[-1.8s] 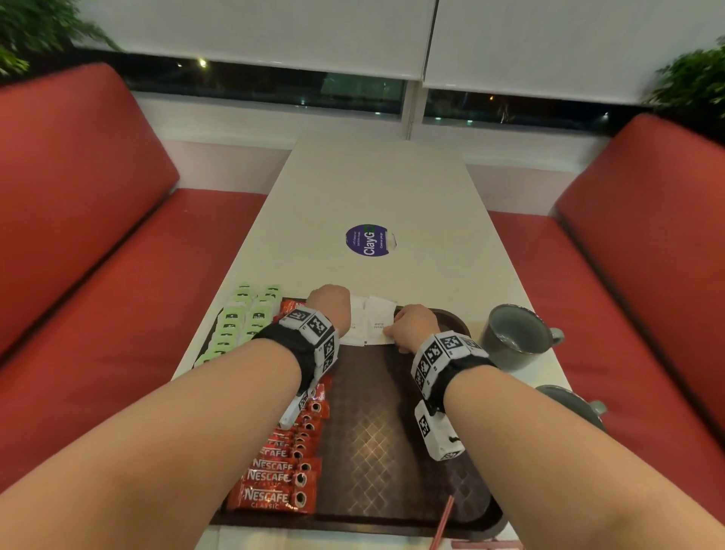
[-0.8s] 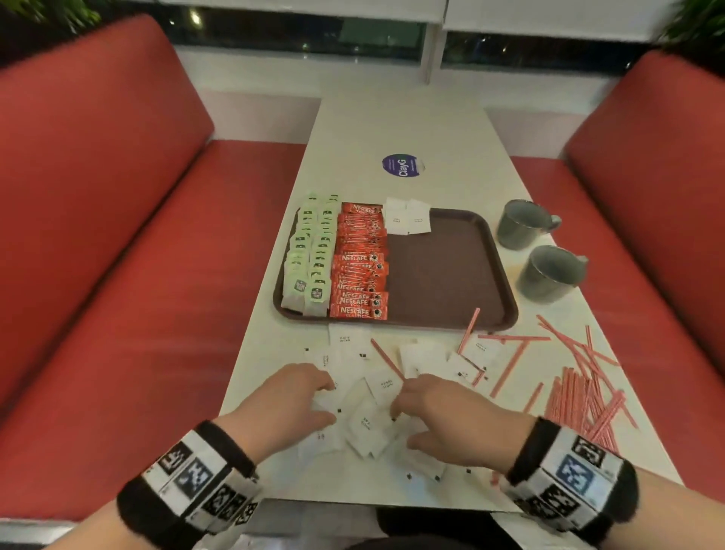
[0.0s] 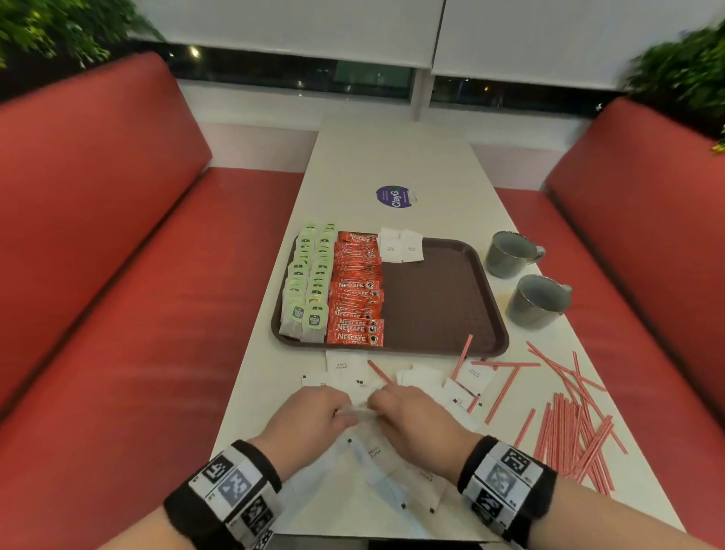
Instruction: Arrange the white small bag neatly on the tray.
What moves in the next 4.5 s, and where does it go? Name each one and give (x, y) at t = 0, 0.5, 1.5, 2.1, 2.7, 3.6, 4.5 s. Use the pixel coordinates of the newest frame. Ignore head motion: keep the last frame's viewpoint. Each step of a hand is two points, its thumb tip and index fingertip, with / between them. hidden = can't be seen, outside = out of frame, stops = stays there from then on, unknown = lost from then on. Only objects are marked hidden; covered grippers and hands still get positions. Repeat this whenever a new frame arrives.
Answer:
white sugar packet: (349, 412) (339, 362) (374, 327) (400, 245) (394, 257) stops
white sugar packet: (367, 413) (388, 367) (466, 304) (426, 247) (413, 257) stops
left hand: (360, 409)/(341, 423) (338, 364)/(352, 357) (369, 318)/(378, 300) (395, 232)/(397, 232) (384, 235)/(381, 240) (379, 223)/(379, 220) (330, 424)/(322, 393)
right hand: (380, 414)/(373, 413) (390, 373)/(391, 363) (461, 319)/(461, 312) (434, 246)/(432, 244) (428, 253)/(424, 250) (426, 256)/(425, 252) (392, 445)/(380, 420)

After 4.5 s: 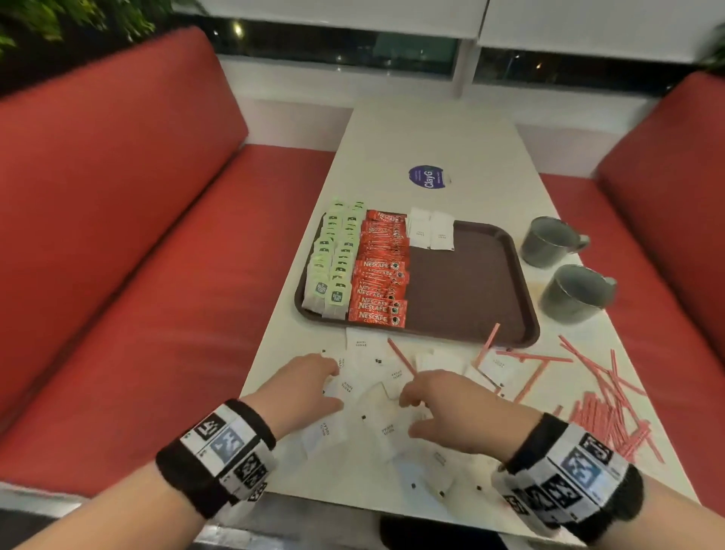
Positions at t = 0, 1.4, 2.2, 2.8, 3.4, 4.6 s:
white sugar packet: hidden (328, 347) (380, 337) (407, 316) (428, 268) (434, 226)
white sugar packet: hidden (376, 400) (441, 336) (484, 325) (438, 303) (444, 245)
left hand: (345, 398)/(340, 368) (322, 355)/(328, 338) (378, 333)/(377, 326) (398, 300)/(407, 306) (423, 285)/(435, 280) (426, 228)/(424, 194)
right hand: (405, 425)/(395, 400) (383, 401)/(376, 388) (447, 351)/(446, 334) (485, 345)/(485, 335) (440, 299)/(445, 300) (452, 237)/(454, 230)

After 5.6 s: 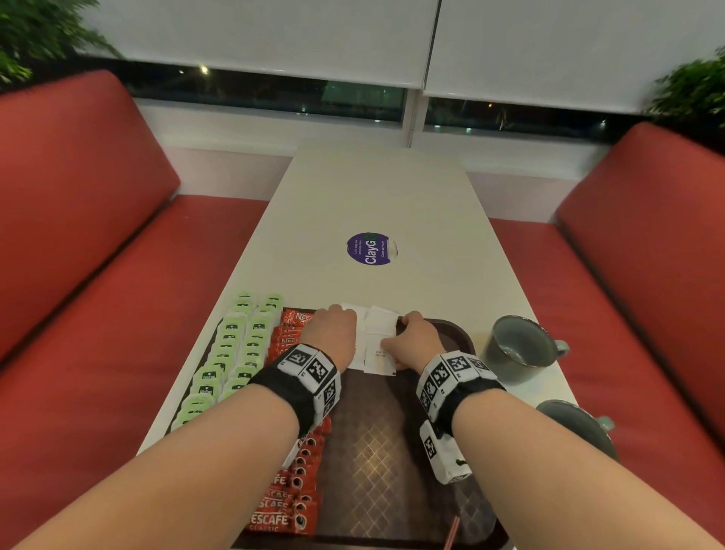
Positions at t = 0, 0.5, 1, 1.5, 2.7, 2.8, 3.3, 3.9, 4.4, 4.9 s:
white sugar packet: (358, 349) (349, 352) (339, 371) (339, 371) (339, 371) (339, 371) (339, 371) hidden hidden hidden
white sugar packet: (381, 354) (379, 355) (369, 374) (369, 374) (369, 374) (369, 374) (369, 374) hidden hidden hidden
white sugar packet: hidden hidden hidden outside outside outside outside (354, 359) (353, 357) (353, 364)
white sugar packet: hidden hidden hidden outside outside outside outside (408, 376) (384, 362) (382, 362)
left hand: (351, 335)/(346, 321) (338, 320)/(333, 307) outside/(230, 497) outside outside outside outside (344, 351)/(342, 347) (333, 344)/(334, 343) (332, 339)/(337, 337)
right hand: (385, 342)/(399, 323) (391, 340)/(394, 336) (331, 514)/(332, 487) outside outside outside outside (410, 366)/(411, 361) (383, 356)/(392, 345) (386, 355)/(397, 338)

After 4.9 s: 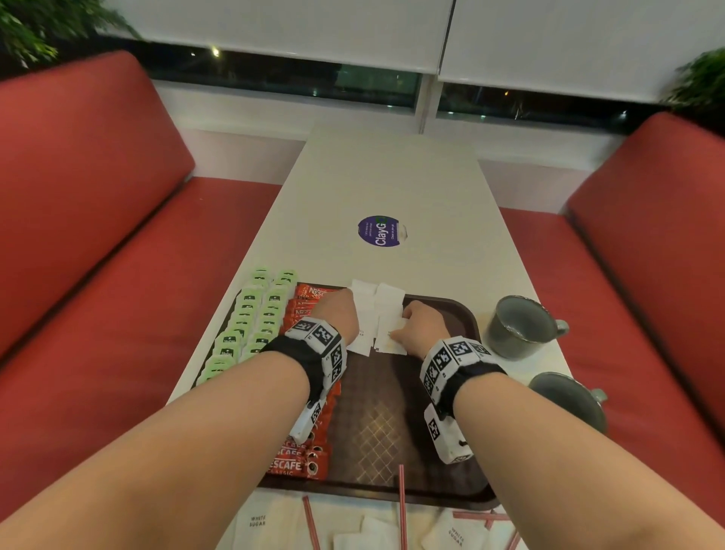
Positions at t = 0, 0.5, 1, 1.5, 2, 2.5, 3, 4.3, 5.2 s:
white sugar packet: hidden hidden hidden outside outside outside outside (347, 504) (367, 338)
white sugar packet: hidden hidden hidden outside outside outside outside (457, 535) (403, 339)
left hand: (343, 312)/(348, 311) (346, 313)/(349, 307) (315, 331)/(315, 319) outside outside outside outside/(298, 537) (331, 507)/(342, 462) (346, 327)/(360, 317)
right hand: (393, 329)/(404, 314) (396, 332)/(403, 317) (389, 358)/(392, 349) outside outside outside outside outside/(448, 497) (413, 353)/(412, 348)

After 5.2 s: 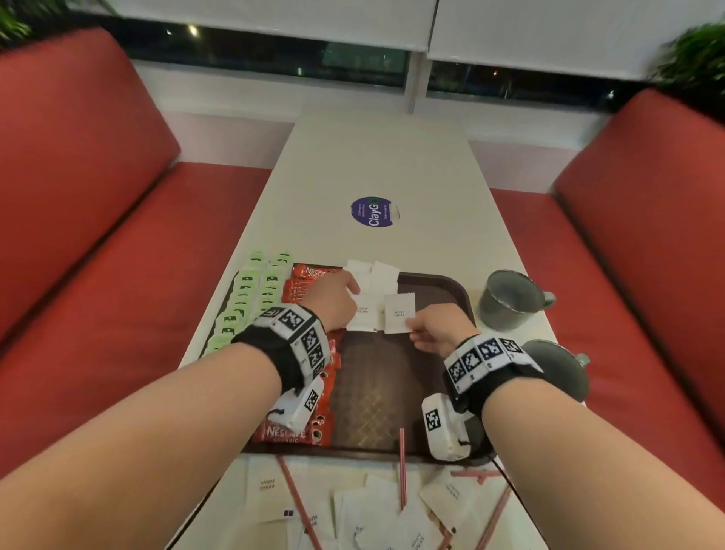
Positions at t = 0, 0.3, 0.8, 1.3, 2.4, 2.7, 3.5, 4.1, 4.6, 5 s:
white sugar packet: (399, 313) (390, 319) (387, 321) (386, 324) stops
white sugar packet: hidden hidden hidden hidden outside outside (315, 499) (362, 467) (360, 391) (347, 338)
white sugar packet: hidden hidden hidden hidden (410, 534) (400, 543) (397, 509) (396, 460) (432, 377) (421, 330)
left hand: (344, 303)/(357, 293) (343, 299)/(351, 294) (350, 300)/(355, 296) (347, 294)/(351, 294) outside/(378, 510) (365, 539)/(374, 524) (301, 490)/(306, 428) (365, 456)/(363, 456) (338, 380)/(351, 394) (334, 350)/(342, 332)
right hand: (408, 326)/(408, 321) (399, 328)/(402, 327) (400, 326)/(401, 328) (400, 318)/(404, 324) outside/(424, 511) (421, 533)/(432, 536) (409, 526)/(405, 494) (410, 465)/(400, 461) (442, 385)/(441, 385) (432, 336)/(434, 338)

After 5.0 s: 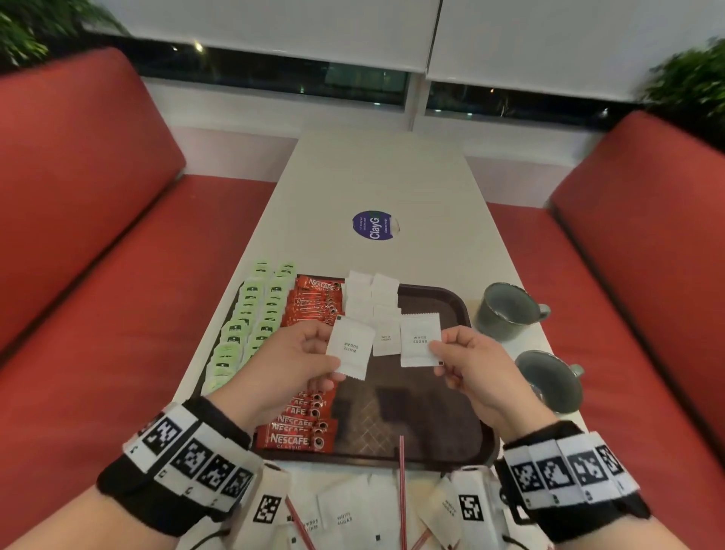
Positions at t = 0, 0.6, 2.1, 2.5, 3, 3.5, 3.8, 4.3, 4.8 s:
white sugar packet: (350, 347) (360, 336) (354, 344) stops
white sugar packet: (420, 340) (399, 343) (382, 349) stops
white sugar packet: (346, 516) (346, 516) (346, 516) (345, 510) (344, 502) (310, 513) (307, 483) (282, 455) (308, 415)
white sugar packet: hidden hidden (340, 526) (331, 525) (331, 526) (351, 515) (356, 507) outside (438, 471)
left hand: (337, 358)/(345, 342) (368, 315)/(378, 308) (286, 446)/(290, 430) outside/(328, 545) outside outside/(293, 542) (279, 544)/(289, 527) (254, 521)/(267, 459) (294, 471)/(278, 422)
right hand: (431, 346)/(433, 348) (411, 345)/(414, 342) (379, 424)/(385, 417) (329, 530)/(366, 509) (346, 528)/(356, 510) (371, 504)/(376, 527) (369, 494)/(384, 516) (417, 547)/(393, 544) (445, 480)/(442, 477)

